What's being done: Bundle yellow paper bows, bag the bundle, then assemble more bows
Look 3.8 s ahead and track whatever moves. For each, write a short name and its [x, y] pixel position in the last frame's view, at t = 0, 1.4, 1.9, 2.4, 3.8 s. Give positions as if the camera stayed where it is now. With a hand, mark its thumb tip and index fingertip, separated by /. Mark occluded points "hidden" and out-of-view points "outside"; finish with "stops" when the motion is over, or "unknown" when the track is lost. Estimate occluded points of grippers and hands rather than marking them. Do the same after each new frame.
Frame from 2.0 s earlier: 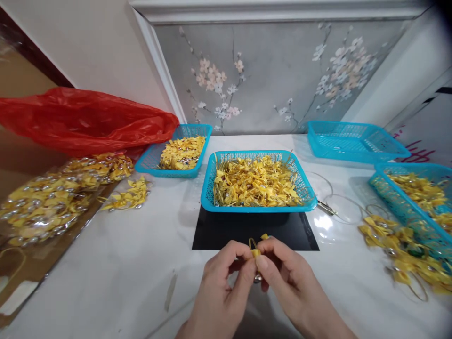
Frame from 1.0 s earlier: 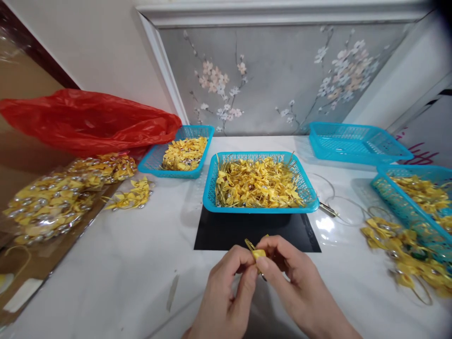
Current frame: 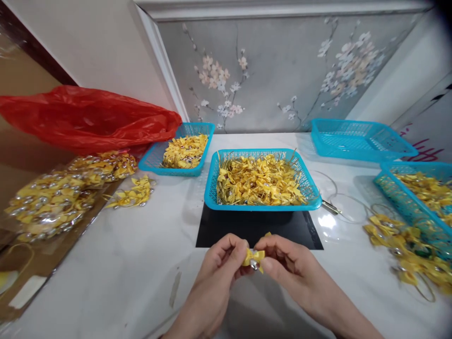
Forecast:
yellow bow with silver bell: [254, 260] [254, 266] [248, 264] [256, 270] [254, 268]
left hand: [249, 240]/[247, 260] [254, 248]/[255, 276] [242, 248]/[253, 272] [248, 260]/[261, 268] [252, 245]/[252, 270]
right hand: [260, 253]/[257, 260] [260, 266]/[258, 282] [275, 264]/[269, 275] [263, 272]/[257, 278] [272, 256]/[266, 256]

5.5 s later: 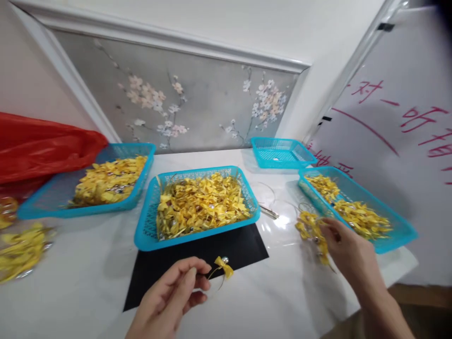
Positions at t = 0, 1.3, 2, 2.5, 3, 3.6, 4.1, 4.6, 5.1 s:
yellow bow with silver bell: hidden [203, 283] [199, 283] [205, 294] [202, 290] [204, 297] [209, 277] [202, 291] [198, 300]
right hand: [323, 228]/[321, 223] [228, 272]/[218, 269] [217, 274]/[220, 294] [208, 295]/[207, 298] [208, 298]/[209, 308] [211, 302]/[218, 326] [213, 291]/[213, 305] [208, 305]/[208, 325] [201, 315]/[208, 332]

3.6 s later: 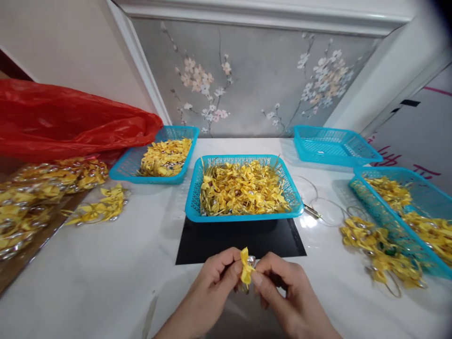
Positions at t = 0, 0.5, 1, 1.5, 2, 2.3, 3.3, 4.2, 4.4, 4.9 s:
yellow bow with silver bell: [246, 266] [253, 251] [246, 260] [243, 267] [245, 271] [247, 263] [243, 264] [244, 260] [247, 265] [244, 262]
left hand: [247, 260]/[244, 283] [252, 277]/[249, 251] [241, 257]/[241, 283] [235, 251]/[235, 279] [231, 253]/[244, 261] [249, 268]/[247, 248] [241, 258]/[240, 255] [239, 260]/[238, 256] [242, 269]/[241, 255] [238, 264]/[236, 263]
right hand: [253, 272]/[257, 294] [256, 263]/[254, 276] [251, 274]/[249, 290] [244, 280]/[248, 295] [253, 259]/[256, 273] [255, 257]/[256, 269] [259, 259]/[252, 257] [251, 277]/[254, 246] [254, 274]/[249, 263] [248, 271]/[246, 268]

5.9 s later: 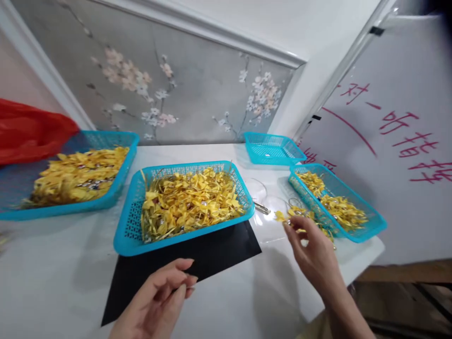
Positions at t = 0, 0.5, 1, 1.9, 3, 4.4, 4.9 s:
yellow bow with silver bell: [284, 218] [310, 234] hidden hidden hidden hidden hidden
yellow bow with silver bell: hidden hidden hidden [198, 216] [190, 308] [213, 271] [313, 243]
right hand: [286, 226]/[287, 226] [309, 216]/[309, 214] [266, 216]/[262, 213] [204, 214]/[196, 220] [193, 320]/[192, 320] [223, 256]/[225, 278] [311, 215]/[308, 222]

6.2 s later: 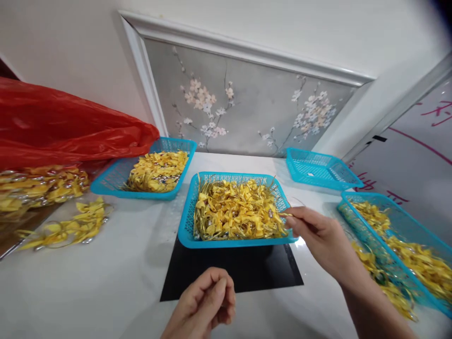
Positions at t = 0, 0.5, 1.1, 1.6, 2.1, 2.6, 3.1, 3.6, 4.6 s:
yellow bow with silver bell: [280, 224] [239, 300] [237, 318] [239, 325] [241, 328] [241, 314] [243, 313] [248, 311] [248, 323]
left hand: [232, 277]/[233, 290] [223, 296]/[231, 282] [229, 294]/[232, 303] [231, 306]/[237, 305] [232, 310]/[235, 312] [222, 313]/[231, 310] [226, 309]/[233, 312] [234, 333]/[248, 307] [230, 320]/[249, 319]
right hand: [285, 220]/[279, 223] [252, 290]/[253, 310] [245, 310]/[245, 317] [246, 308]/[245, 317] [254, 315]/[254, 317] [240, 332]/outside [248, 330]/[245, 330] [247, 323]/outside [253, 303]/outside

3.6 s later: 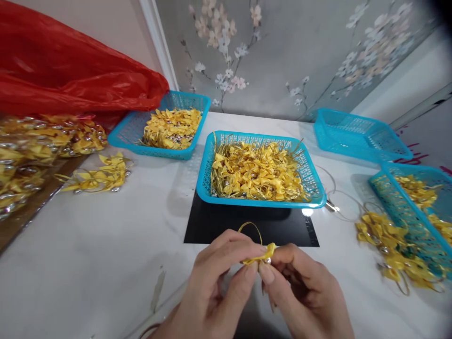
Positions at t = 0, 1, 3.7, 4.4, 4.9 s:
yellow bow with silver bell: [263, 256] [264, 266] hidden hidden hidden
left hand: [248, 271]/[266, 253] [245, 261]/[266, 262] [72, 209]/[65, 206] [122, 229]/[132, 214] [235, 231]/[244, 242]
right hand: [262, 265]/[264, 283] [270, 250]/[268, 278] unknown

